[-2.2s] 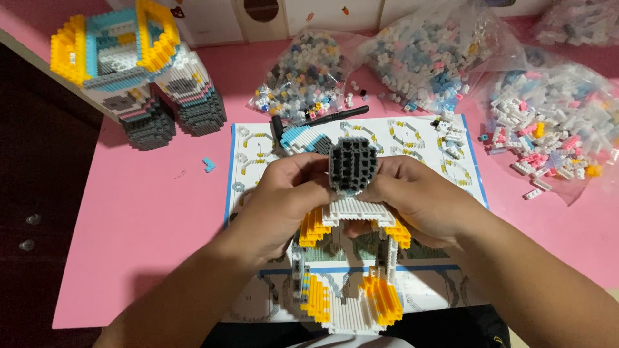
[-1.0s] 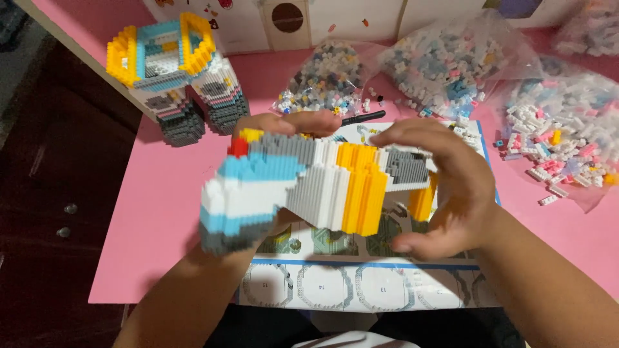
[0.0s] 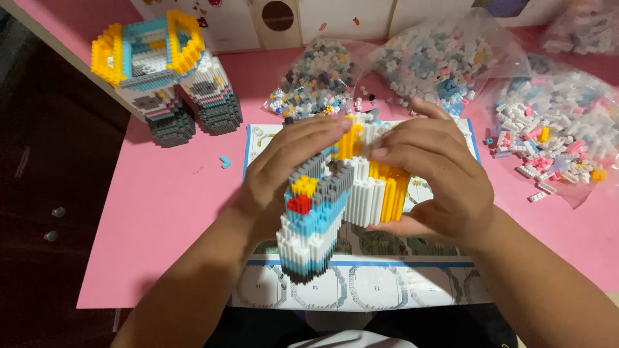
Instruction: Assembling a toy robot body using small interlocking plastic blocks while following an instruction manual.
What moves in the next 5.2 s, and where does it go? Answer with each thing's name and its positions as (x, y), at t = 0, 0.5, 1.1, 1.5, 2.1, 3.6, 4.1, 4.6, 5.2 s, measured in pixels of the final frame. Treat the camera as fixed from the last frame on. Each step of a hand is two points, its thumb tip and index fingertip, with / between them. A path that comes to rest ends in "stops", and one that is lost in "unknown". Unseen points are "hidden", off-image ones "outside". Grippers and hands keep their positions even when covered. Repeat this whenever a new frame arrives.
yellow, white and blue block robot torso with arm: (343, 189) (340, 148) (343, 135) (350, 146) (345, 153) (311, 109) (331, 105) (385, 50) (376, 55)
block robot legs with yellow-rimmed waist: (166, 77) (166, 77) (166, 77) (166, 77) (166, 77) (166, 77) (166, 77) (166, 77) (181, 88)
left hand: (328, 185)/(334, 134) (320, 194)/(302, 124) (310, 143)/(313, 85) (325, 172)/(321, 110) (334, 181)/(329, 117) (323, 128)/(335, 88) (366, 104)/(414, 77) (160, 105)/(80, 68) (193, 108)/(128, 71)
right hand: (364, 227)/(378, 155) (390, 215)/(485, 59) (398, 176)/(440, 97) (380, 169)/(398, 130) (393, 153)/(396, 140) (432, 209)/(394, 91) (397, 123)/(391, 107) (448, 83)/(417, 95) (446, 83)/(412, 92)

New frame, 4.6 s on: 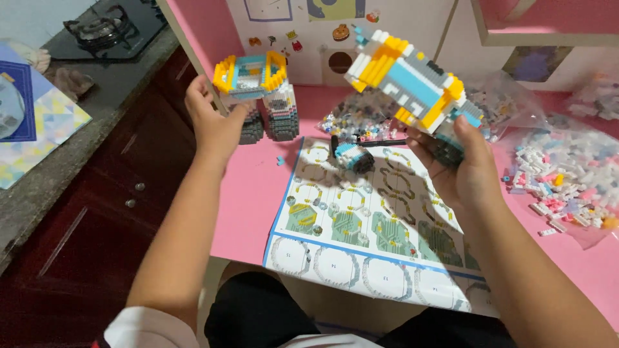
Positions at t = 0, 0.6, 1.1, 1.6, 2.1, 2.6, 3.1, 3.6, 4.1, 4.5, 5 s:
yellow, white and blue block robot torso with arm: (414, 89) (408, 93) (415, 82) (409, 87) (412, 88) (415, 86) (413, 83) (423, 80) (409, 85) stops
block robot legs with yellow-rimmed waist: (256, 97) (262, 101) (233, 100) (195, 147) (211, 146) (211, 146) (211, 146) (211, 146) (210, 145) (245, 152) (301, 187)
left hand: (248, 109)/(207, 78) (267, 116)/(230, 86) (240, 121)/(198, 85) (190, 158)/(161, 127) (177, 182)/(125, 153) (286, 170)/(286, 153) (317, 185)/(314, 174) (341, 182)/(340, 161) (202, 170)/(177, 130) (247, 179)/(237, 153) (283, 227)/(276, 175)
right hand: (460, 117)/(437, 124) (460, 117)/(435, 123) (465, 112)/(446, 122) (455, 118)/(436, 115) (457, 119)/(436, 113) (463, 116)/(443, 114) (465, 114)/(453, 125) (472, 112)/(456, 122) (455, 117)/(438, 112) stops

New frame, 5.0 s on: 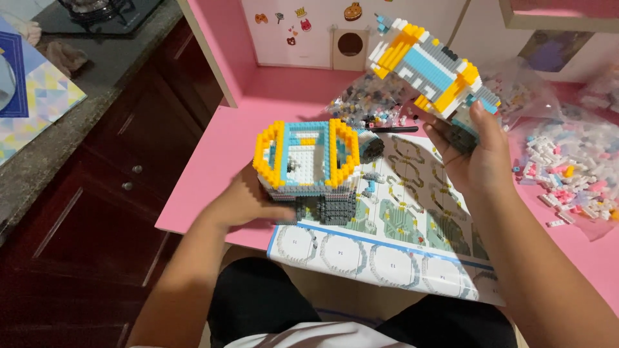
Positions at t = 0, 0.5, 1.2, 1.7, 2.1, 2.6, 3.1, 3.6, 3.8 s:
yellow, white and blue block robot torso with arm: (429, 71) (426, 75) (420, 77) (424, 76) (424, 78) (343, 95) (317, 132) (310, 143) (309, 145)
block robot legs with yellow-rimmed waist: (309, 172) (326, 178) (326, 178) (319, 181) (311, 178) (311, 178) (307, 198) stops
left hand: (291, 212)/(284, 159) (343, 225)/(335, 112) (361, 189)/(361, 101) (364, 180)/(377, 120) (319, 164)/(337, 79) (219, 155)/(215, 88) (271, 206)/(193, 111) (291, 198)/(216, 113) (290, 199)/(221, 113)
right hand: (474, 106)/(456, 94) (470, 108)/(452, 99) (468, 108)/(454, 105) (470, 108)/(454, 105) (470, 109)/(456, 106) (411, 109)/(414, 87) (382, 137)/(380, 106) (381, 139)/(378, 112) (377, 141)/(376, 110)

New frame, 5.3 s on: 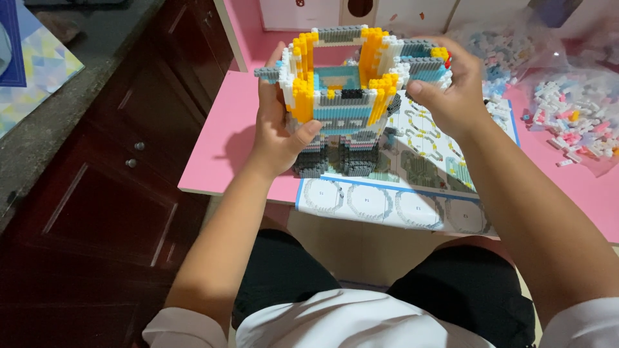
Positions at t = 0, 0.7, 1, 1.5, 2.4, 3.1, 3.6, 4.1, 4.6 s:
yellow, white and blue block robot torso with arm: (343, 80) (329, 81) (326, 80) (320, 84) (321, 85) (344, 86) (386, 71) (393, 72) (392, 74)
block robot legs with yellow-rimmed waist: (337, 150) (334, 151) (334, 151) (334, 151) (338, 151) (333, 160) (371, 146) (385, 153) (385, 153)
left hand: (323, 120)/(284, 51) (318, 126)/(284, 43) (323, 123)/(308, 96) (324, 122)/(307, 72) (264, 157)/(302, 140) (350, 163)/(318, 142) (404, 188)/(364, 141) (366, 139)/(403, 83) (380, 101)/(399, 84)
right hand: (407, 78)/(404, 46) (348, 104)/(337, 83) (319, 83)/(311, 20) (301, 96)/(293, 33) (291, 85)/(288, 29) (370, 104)/(323, 24) (455, 56)/(451, 0) (435, 128)/(447, 90) (377, 127)/(405, 92)

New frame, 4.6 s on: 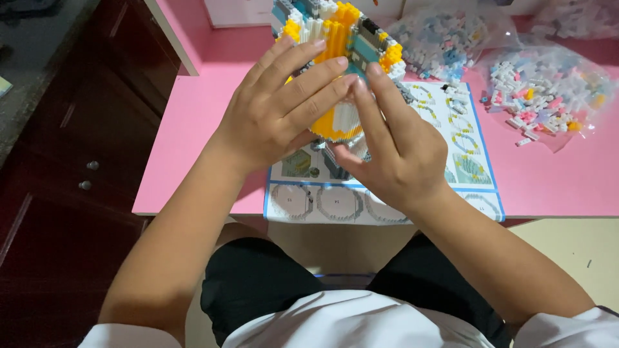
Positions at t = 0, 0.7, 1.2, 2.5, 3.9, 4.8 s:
yellow, white and blue block robot torso with arm: (340, 72) (340, 71) (339, 71) (345, 56) (361, 48) (372, 47)
block robot legs with yellow-rimmed waist: (343, 157) (343, 157) (343, 157) (347, 127) (361, 119) (361, 119)
left hand: (333, 100)/(348, 84) (331, 103)/(346, 84) (327, 117)/(341, 84) (303, 120)/(304, 43) (335, 94)/(359, 51) (346, 102)/(356, 35)
right hand: (333, 129)/(355, 92) (331, 134)/(355, 97) (416, 115)/(423, 95) (353, 146)/(375, 88) (368, 93)/(375, 39) (391, 95)/(403, 31)

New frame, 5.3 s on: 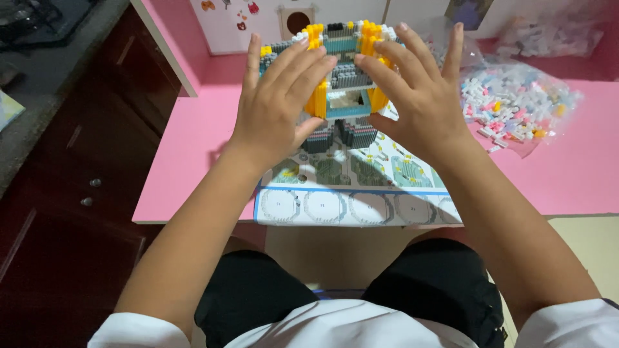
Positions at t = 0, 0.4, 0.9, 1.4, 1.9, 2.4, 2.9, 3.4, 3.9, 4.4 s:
yellow, white and blue block robot torso with arm: (343, 68) (345, 69) (343, 71) (363, 42) (356, 85) (358, 71) (346, 75) (335, 72) (331, 67) (324, 75)
block robot legs with yellow-rimmed waist: (340, 130) (340, 130) (341, 133) (355, 125) (356, 162) (356, 144) (344, 139) (333, 135) (314, 133) (320, 142)
left hand: (328, 121)/(331, 59) (254, 107)/(221, 78) (317, 141)/(304, 110) (339, 120)/(324, 94) (331, 181)/(336, 129) (328, 124)/(332, 97) (296, 86)/(322, 72) (307, 90)/(317, 80) (302, 88)/(314, 74) (298, 86)/(316, 79)
right hand: (368, 110)/(360, 60) (398, 108)/(416, 80) (358, 124)/(358, 97) (390, 100)/(383, 90) (400, 118)/(375, 118) (396, 123)/(386, 111) (375, 122)/(378, 96) (382, 115)/(400, 90) (306, 98)/(318, 84) (298, 103)/(317, 40)

